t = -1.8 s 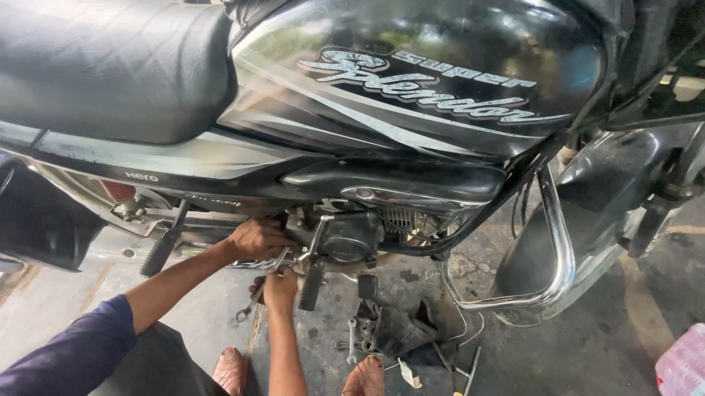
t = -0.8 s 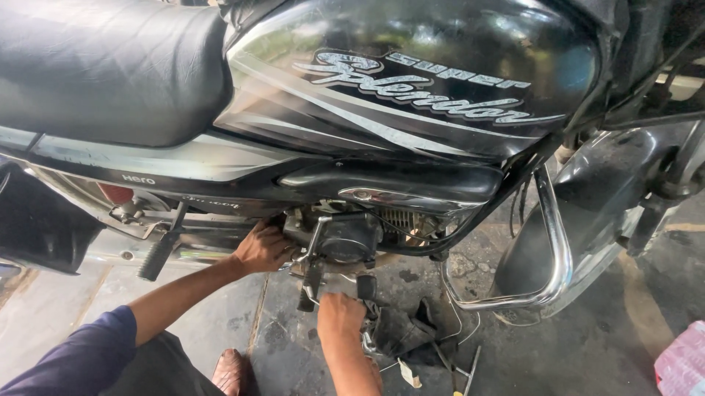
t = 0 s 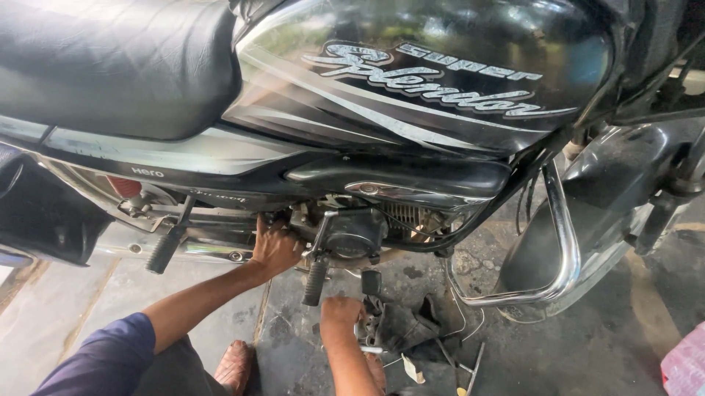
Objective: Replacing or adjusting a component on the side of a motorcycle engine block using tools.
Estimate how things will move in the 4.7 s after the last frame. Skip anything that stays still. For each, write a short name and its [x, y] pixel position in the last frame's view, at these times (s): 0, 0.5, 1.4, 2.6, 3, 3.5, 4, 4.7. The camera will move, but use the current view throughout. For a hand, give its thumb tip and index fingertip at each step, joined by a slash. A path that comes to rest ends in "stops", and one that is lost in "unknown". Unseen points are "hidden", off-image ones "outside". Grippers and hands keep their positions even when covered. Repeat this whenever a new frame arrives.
right hand: [339, 324]/[341, 320] [305, 227]/[329, 220] [298, 229]/[303, 235] [299, 231]/[304, 241] [297, 233]/[302, 237] stops

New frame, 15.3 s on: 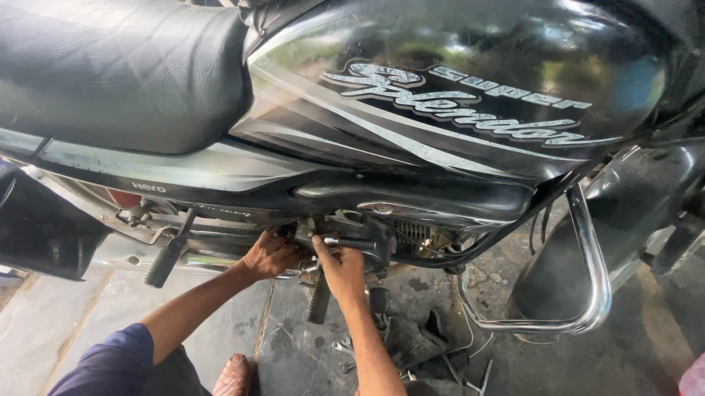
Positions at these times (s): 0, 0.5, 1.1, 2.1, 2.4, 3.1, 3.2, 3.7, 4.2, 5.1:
kick-start lever with ribbed rubber grip: [336, 242] [337, 242] [337, 241] [339, 239] [339, 239] [338, 241] [338, 241] [339, 240] [301, 288] [267, 288]
left hand: [302, 257]/[301, 254] [299, 262]/[305, 254] [294, 260]/[297, 257] [304, 258]/[298, 245] [308, 255]/[299, 254] [307, 256]/[300, 247] [304, 257]/[301, 250] [288, 254]/[289, 253] [293, 259]/[296, 253] [250, 256]/[270, 267]
right hand: [315, 239]/[317, 254] [315, 238]/[318, 254] [316, 237]/[318, 252] [317, 235]/[319, 252] [316, 236]/[318, 251] [316, 236]/[319, 255] [316, 237]/[319, 253] [316, 236]/[318, 251] [284, 271]/[289, 267] [252, 252]/[265, 272]

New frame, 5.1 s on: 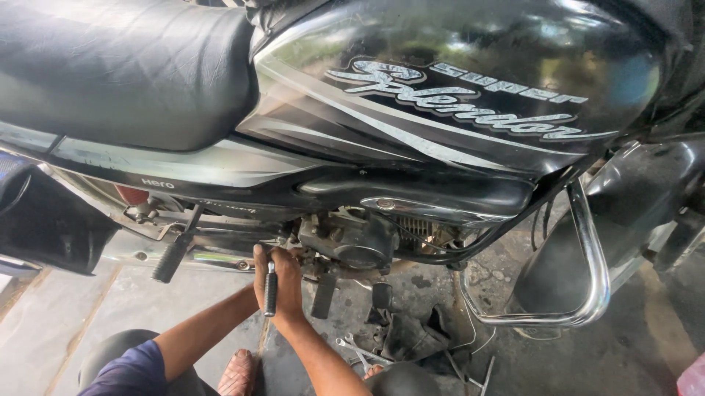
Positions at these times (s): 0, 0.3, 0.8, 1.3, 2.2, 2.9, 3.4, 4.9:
kick-start lever with ribbed rubber grip: [271, 284] [265, 301] [264, 303] [262, 306] [237, 357] [256, 302] [269, 289] [328, 226]
left hand: [254, 253]/[274, 264] [276, 260]/[301, 250] [243, 266]/[281, 244] [263, 262]/[289, 248] [302, 278]/[312, 285] [245, 267]/[287, 257] [271, 264]/[291, 260] [298, 264]/[300, 258]
right hand: [256, 249]/[269, 269] [251, 266]/[264, 278] [252, 265]/[260, 282] [256, 260]/[259, 281] [229, 312]/[238, 330] [239, 267]/[250, 283] [245, 260]/[263, 276] [319, 222]/[321, 224]

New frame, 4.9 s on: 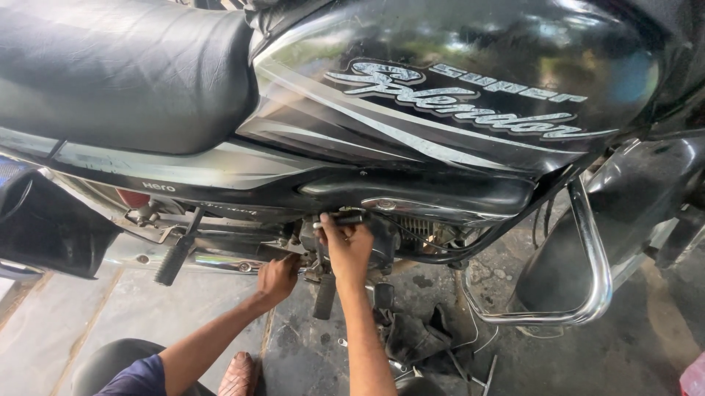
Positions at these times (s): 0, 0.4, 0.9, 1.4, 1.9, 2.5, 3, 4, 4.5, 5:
kick-start lever with ribbed rubber grip: [327, 223] [321, 222] [320, 222] [318, 224] [317, 232] [311, 232] [314, 230] [316, 223] [288, 263] [240, 294]
left hand: [298, 262]/[300, 257] [297, 262]/[300, 257] [297, 260]/[300, 256] [289, 257]/[296, 251] [302, 250]/[300, 241] [301, 254]/[299, 237] [305, 261]/[298, 237] [300, 253]/[297, 244] [291, 254]/[291, 249] [296, 261]/[302, 243]
right hand: [318, 219]/[320, 222] [318, 219]/[324, 220] [327, 217]/[335, 220] [340, 215]/[348, 215] [341, 222]/[356, 221] [334, 221]/[349, 219] [338, 220]/[354, 218] [302, 229]/[304, 229] [267, 259]/[279, 252] [223, 277]/[239, 272]

